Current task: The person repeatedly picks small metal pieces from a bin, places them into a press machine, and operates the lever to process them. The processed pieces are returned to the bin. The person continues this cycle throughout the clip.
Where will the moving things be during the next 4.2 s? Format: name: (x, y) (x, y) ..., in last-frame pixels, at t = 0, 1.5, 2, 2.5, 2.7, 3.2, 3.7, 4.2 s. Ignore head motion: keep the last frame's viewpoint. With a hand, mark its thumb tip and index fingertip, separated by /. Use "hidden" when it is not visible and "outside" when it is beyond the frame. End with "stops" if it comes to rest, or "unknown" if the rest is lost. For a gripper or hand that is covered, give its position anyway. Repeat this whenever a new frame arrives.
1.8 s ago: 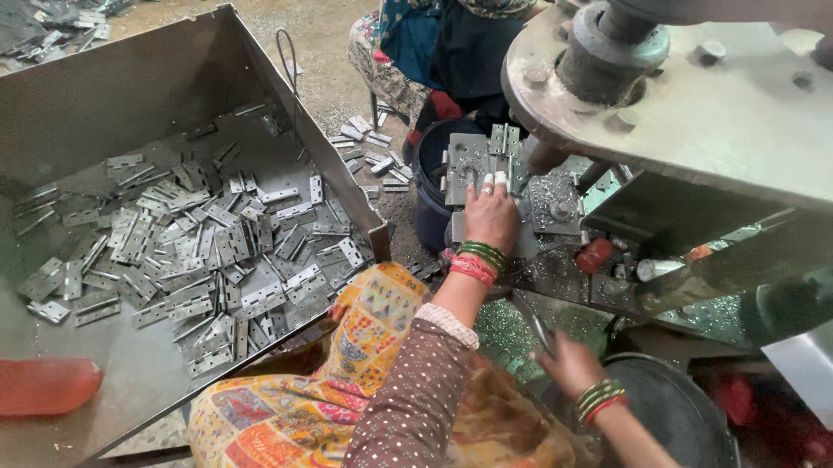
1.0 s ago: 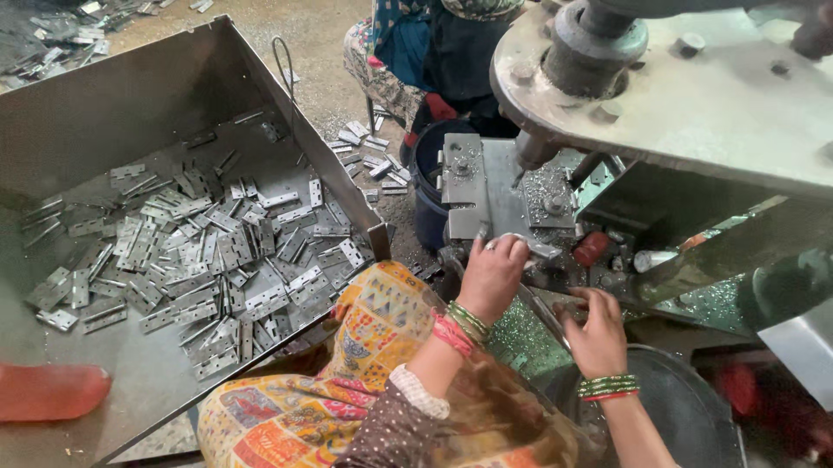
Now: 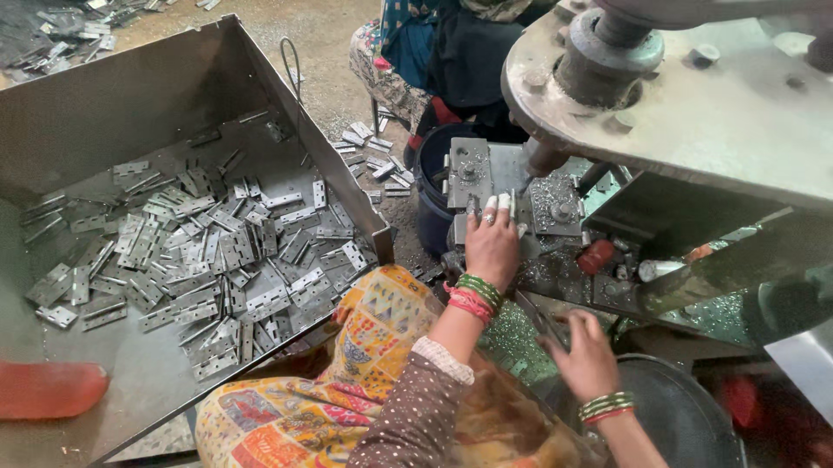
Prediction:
metal press lever: (540, 321) (549, 310) (552, 298) (545, 303) (536, 305) (539, 312) (540, 314) (529, 341)
steel hinge: (510, 208) (505, 175) stops
steel hinge: hidden hidden (250, 308) (256, 278) (351, 248) (509, 226) (504, 208) (504, 208)
left hand: (512, 230)/(508, 214) (470, 252)/(466, 235) (263, 310)/(260, 300) (255, 298)/(238, 283) (335, 264)/(326, 239) (497, 264)/(491, 243) (508, 233)/(502, 215) (508, 234)/(503, 219)
right hand: (538, 341)/(559, 319) (556, 323)/(576, 310) (570, 306)/(593, 294) (559, 309)/(574, 295) (552, 321)/(565, 305) (550, 324)/(563, 308) (545, 326)/(559, 311) (524, 363)/(541, 354)

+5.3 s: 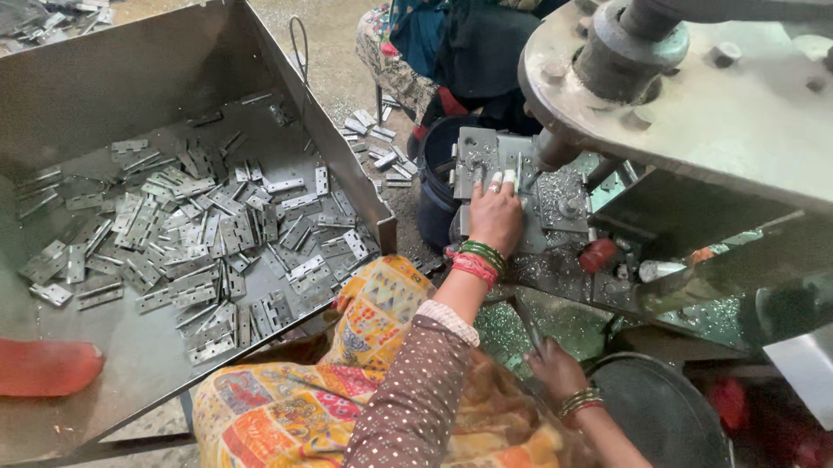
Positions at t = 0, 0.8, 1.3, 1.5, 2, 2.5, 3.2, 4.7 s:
metal press lever: (531, 331) (542, 311) (541, 313) (545, 318) (542, 314) (537, 320) (530, 335) (552, 298)
steel hinge: hidden (519, 206) (520, 228) (519, 208) (515, 190) (512, 194) (515, 176) hidden
left hand: (514, 211)/(513, 204) (530, 240)/(527, 226) (520, 260)/(515, 231) (517, 228)/(514, 209) (515, 216)/(511, 198) (513, 230)/(508, 214) (514, 214)/(511, 202) (173, 305)/(144, 296)
right hand: (526, 355)/(542, 358) (553, 322)/(572, 301) (550, 324)/(565, 305) (541, 332)/(560, 308) (536, 346)/(560, 335) (534, 345)/(556, 338) (526, 355)/(542, 356) (538, 332)/(559, 327)

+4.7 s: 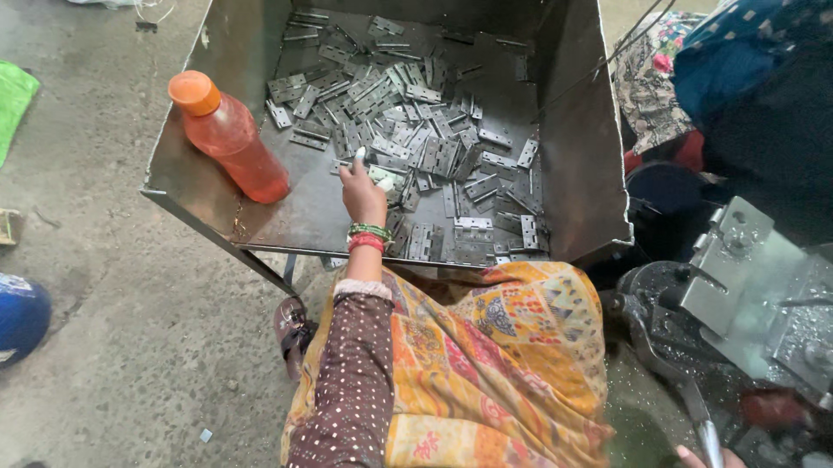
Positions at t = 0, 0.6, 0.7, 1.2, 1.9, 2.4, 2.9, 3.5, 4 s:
metal press lever: (700, 419) (694, 430) (694, 429) (698, 437) (658, 434) (655, 435) (649, 434) (727, 442) (723, 433)
steel hinge: (383, 178) (725, 307) (776, 340) (768, 339) (782, 313) (789, 304) (794, 290) hidden hidden
steel hinge: hidden hidden hidden hidden hidden hidden hidden (780, 375) (766, 317)
left hand: (376, 183)/(363, 161) (716, 330)/(748, 323) (760, 362)/(790, 356) (757, 368)/(759, 341) (761, 338)/(769, 318) (758, 334)/(758, 317) (766, 323)/(764, 312) (770, 391)/(792, 379) (754, 350)/(759, 311)
right hand: (661, 436)/(683, 448) (676, 448)/(696, 464) (676, 447)/(698, 464) (674, 451)/(707, 453) (639, 450)/(653, 462) (633, 451)/(645, 462) (636, 446)/(650, 460) (740, 451)/(784, 449) (732, 452)/(765, 450)

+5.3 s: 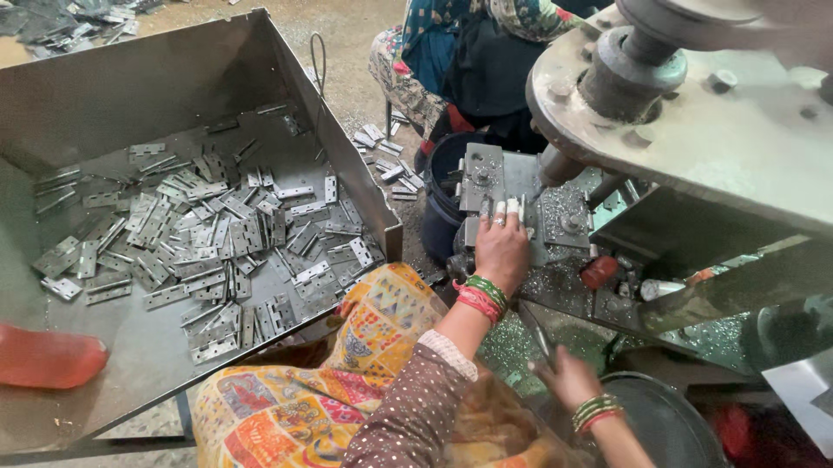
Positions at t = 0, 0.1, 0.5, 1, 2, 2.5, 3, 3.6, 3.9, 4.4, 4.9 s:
metal press lever: (538, 335) (545, 323) (536, 332) (537, 336) (553, 325) (549, 307) (544, 309) (547, 331) (548, 335) (543, 343) (541, 342)
steel hinge: (521, 211) (521, 198) (521, 193) (517, 184) hidden hidden hidden hidden hidden hidden hidden
steel hinge: hidden hidden hidden hidden (202, 361) (145, 393) (163, 380) (477, 230) (524, 245) (523, 218) (518, 203)
left hand: (520, 233)/(516, 216) (520, 224)/(515, 210) (518, 225)/(515, 214) (517, 221)/(513, 214) (494, 219)/(488, 192) (186, 351)/(163, 343) (192, 352)/(183, 346) (491, 255)/(499, 233) (526, 273)/(519, 246) (526, 236)/(518, 223) (519, 228)/(516, 215)
right hand: (531, 359)/(550, 351) (542, 353)/(567, 344) (532, 357)/(550, 354) (528, 361)/(549, 359) (549, 346)/(572, 346) (540, 335)/(566, 336) (536, 334)/(559, 332) (540, 352)/(565, 350) (537, 358)/(562, 347) (537, 367)/(557, 368) (538, 368)/(558, 367)

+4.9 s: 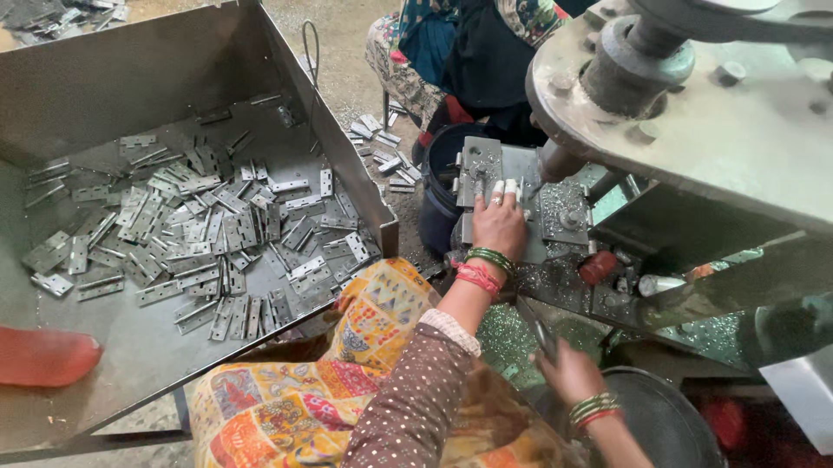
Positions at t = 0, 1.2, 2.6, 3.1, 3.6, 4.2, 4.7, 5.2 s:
metal press lever: (540, 333) (549, 318) (535, 330) (534, 334) (531, 340) (534, 337) (556, 323) (553, 309)
steel hinge: hidden (522, 231) (524, 202) (523, 196) (520, 194) (522, 180) hidden hidden
left hand: (519, 218)/(517, 205) (523, 261)/(529, 241) (521, 229)/(516, 211) (522, 229)/(518, 212) (516, 229)/(513, 213) (516, 223)/(516, 214) (454, 227)/(448, 202) (220, 329)/(203, 324)
right hand: (537, 359)/(557, 358) (544, 333)/(561, 322) (525, 358)/(545, 358) (527, 355)/(543, 353) (525, 361)/(542, 360) (526, 359)/(537, 360) (549, 345)/(565, 344) (546, 338)/(569, 343)

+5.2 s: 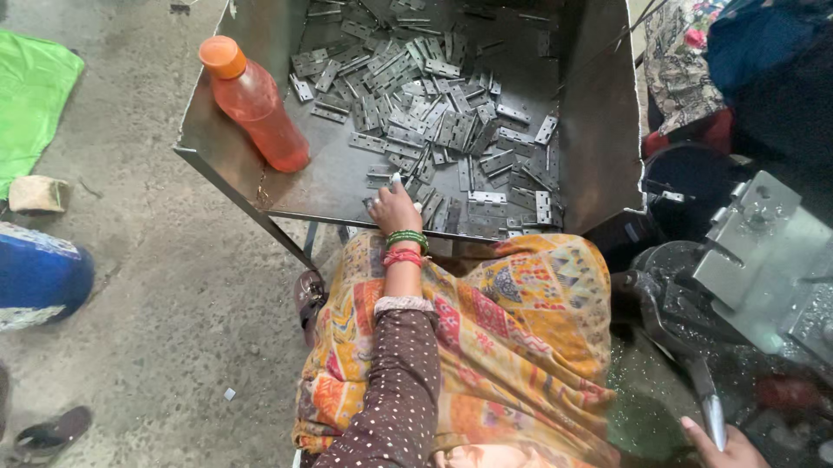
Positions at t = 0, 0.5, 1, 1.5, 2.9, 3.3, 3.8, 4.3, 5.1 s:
metal press lever: (705, 396) (700, 391) (703, 404) (701, 405) (670, 402) (687, 400) (698, 412) (715, 404) (706, 409)
steel hinge: hidden (422, 193) (501, 183) (787, 301) (796, 268) (804, 262) (794, 279) hidden hidden
steel hinge: hidden hidden hidden hidden hidden hidden hidden (830, 307) (789, 292)
left hand: (403, 198)/(393, 186) (431, 197)/(428, 194) (492, 179)/(490, 170) (787, 334)/(818, 295) (778, 293)/(779, 278) (770, 290)/(774, 277) (779, 311)/(768, 296) (819, 327)/outside (768, 319)/(775, 297)
right hand: (677, 415)/(695, 437) (678, 413)/(695, 430) (683, 419)/(701, 439) (679, 416)/(696, 437) (649, 418)/(664, 435) (663, 418)/(684, 436) (690, 421)/(705, 430) (714, 417)/(738, 417) (701, 420)/(716, 418)

